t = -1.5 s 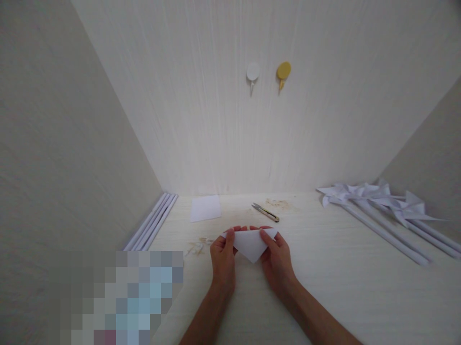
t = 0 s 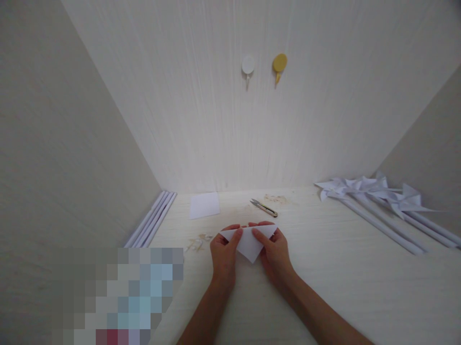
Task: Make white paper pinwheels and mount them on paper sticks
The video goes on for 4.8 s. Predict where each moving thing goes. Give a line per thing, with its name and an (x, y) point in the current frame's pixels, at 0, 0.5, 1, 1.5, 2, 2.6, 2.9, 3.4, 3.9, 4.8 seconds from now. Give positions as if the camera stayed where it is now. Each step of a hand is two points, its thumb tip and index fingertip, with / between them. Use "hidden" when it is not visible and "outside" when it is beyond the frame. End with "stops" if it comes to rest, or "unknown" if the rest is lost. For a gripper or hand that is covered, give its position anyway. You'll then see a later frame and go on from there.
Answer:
left hand: (242, 229)/(238, 227) (241, 229)/(237, 226) (236, 225)/(237, 226) (233, 225)/(236, 227) (234, 225)/(236, 226) (233, 224)/(236, 226) (231, 222)/(236, 225) (227, 221)/(235, 225) stops
right hand: (253, 228)/(261, 225) (253, 229)/(261, 225) (258, 223)/(261, 224) (261, 222)/(261, 224) (269, 219)/(261, 223) (271, 218)/(263, 222) (270, 219)/(262, 222) (269, 220)/(262, 224) (268, 222)/(262, 226) (266, 222)/(261, 227)

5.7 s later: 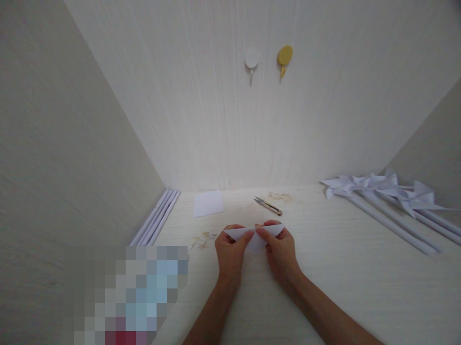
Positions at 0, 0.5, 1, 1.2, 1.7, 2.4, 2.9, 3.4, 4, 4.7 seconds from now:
left hand: (252, 230)/(242, 229) (248, 229)/(243, 228) (235, 222)/(243, 226) (236, 221)/(238, 224) (230, 220)/(234, 226) (252, 232)/(243, 228) (243, 223)/(241, 224) (241, 222)/(239, 223) (230, 219)/(237, 223) (222, 219)/(230, 219)
right hand: (258, 228)/(267, 224) (256, 231)/(267, 224) (257, 230)/(268, 226) (258, 228)/(269, 225) (257, 228)/(268, 225) (254, 230)/(264, 226) (258, 225)/(261, 227) (266, 220)/(261, 222) stops

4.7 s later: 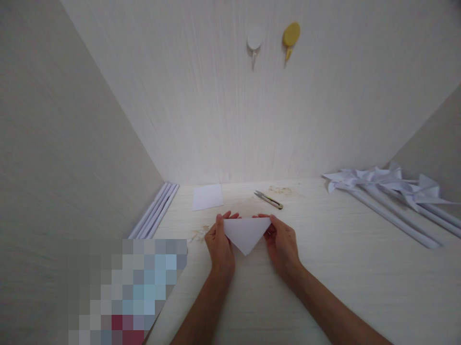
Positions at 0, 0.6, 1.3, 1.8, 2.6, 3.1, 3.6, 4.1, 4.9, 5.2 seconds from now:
white paper square: (246, 232) (238, 229) (246, 235) (251, 223) (254, 227) (253, 235) (248, 233) (241, 234) (251, 253) (245, 250)
left hand: (221, 213)/(230, 213) (208, 218)/(219, 213) (218, 212)/(233, 213) (239, 213)/(240, 216) (234, 215)/(237, 215) (235, 219)/(236, 222) (222, 214)/(226, 216) (216, 211)/(223, 212) (232, 217)/(230, 209) (232, 215)/(231, 208)
right hand: (268, 214)/(262, 217) (262, 217)/(262, 211) (253, 227)/(257, 223) (262, 215)/(258, 217) (273, 218)/(266, 217) (275, 223)/(273, 222) (279, 230)/(275, 220) (275, 239)/(270, 224) (274, 211)/(246, 223) (250, 246)/(238, 232)

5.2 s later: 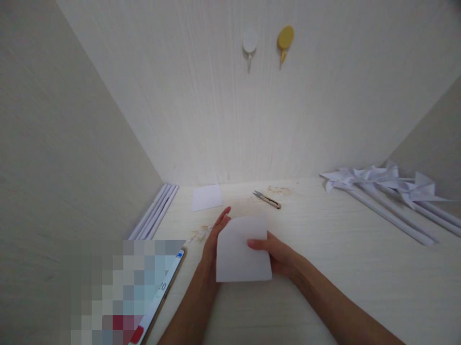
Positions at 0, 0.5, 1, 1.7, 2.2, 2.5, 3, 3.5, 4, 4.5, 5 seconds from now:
white paper square: (243, 249) (240, 249) (236, 240) (251, 222) (252, 220) (245, 213) (255, 214) (262, 215) (268, 213) (261, 208) (251, 210)
right hand: (248, 245)/(237, 232) (244, 250)/(236, 233) (246, 247)/(237, 230) (255, 218)/(253, 215) (260, 221)/(266, 216) (262, 223)/(264, 206) (252, 231)/(252, 220) (252, 225)/(253, 229) (263, 212)/(266, 216) (266, 212)/(276, 201) (267, 209)/(269, 212)

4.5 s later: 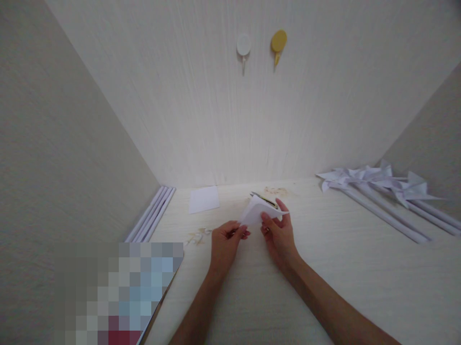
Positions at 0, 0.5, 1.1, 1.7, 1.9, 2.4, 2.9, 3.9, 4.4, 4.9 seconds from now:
white paper square: (258, 210) (247, 212) (247, 212) (246, 215) (251, 215) (247, 220) (227, 231) (264, 316) (262, 312) (257, 315)
left hand: (247, 226)/(250, 230) (233, 218)/(233, 221) (231, 217)/(233, 223) (232, 223)/(236, 228) (234, 227)/(238, 231) (230, 227)/(231, 229) (229, 222)/(235, 219) (277, 296)/(270, 283) (262, 274)/(270, 306) (267, 282)/(264, 304)
right hand: (263, 213)/(273, 202) (264, 210)/(265, 214) (265, 211)/(267, 219) (266, 212)/(266, 219) (272, 212)/(273, 222) (267, 217)/(267, 229) (241, 251)/(250, 252) (268, 277)/(250, 264) (269, 273)/(258, 266) (271, 282)/(255, 265)

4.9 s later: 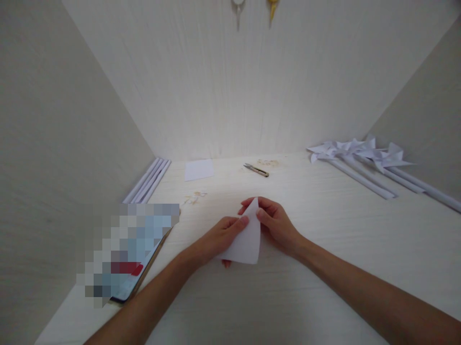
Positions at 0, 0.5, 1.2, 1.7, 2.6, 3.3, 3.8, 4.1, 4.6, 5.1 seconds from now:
white paper square: (243, 240) (248, 234) (250, 236) (251, 237) (252, 239) (238, 240) (240, 204) (243, 196) (240, 190) (230, 195)
left hand: (253, 218)/(250, 237) (251, 217)/(254, 227) (252, 220)/(250, 234) (253, 220)/(250, 234) (255, 221)/(251, 239) (246, 223)/(239, 256) (218, 192)/(243, 205) (238, 209)/(226, 200) (219, 198)/(217, 197) (218, 195)/(211, 188)
right hand: (256, 211)/(244, 205) (254, 206)/(247, 206) (256, 201)/(249, 205) (255, 201)/(250, 204) (257, 204)/(254, 208) (264, 218)/(250, 217) (262, 192)/(264, 200) (263, 190)/(265, 198) (261, 192)/(262, 199) (244, 209)/(250, 213)

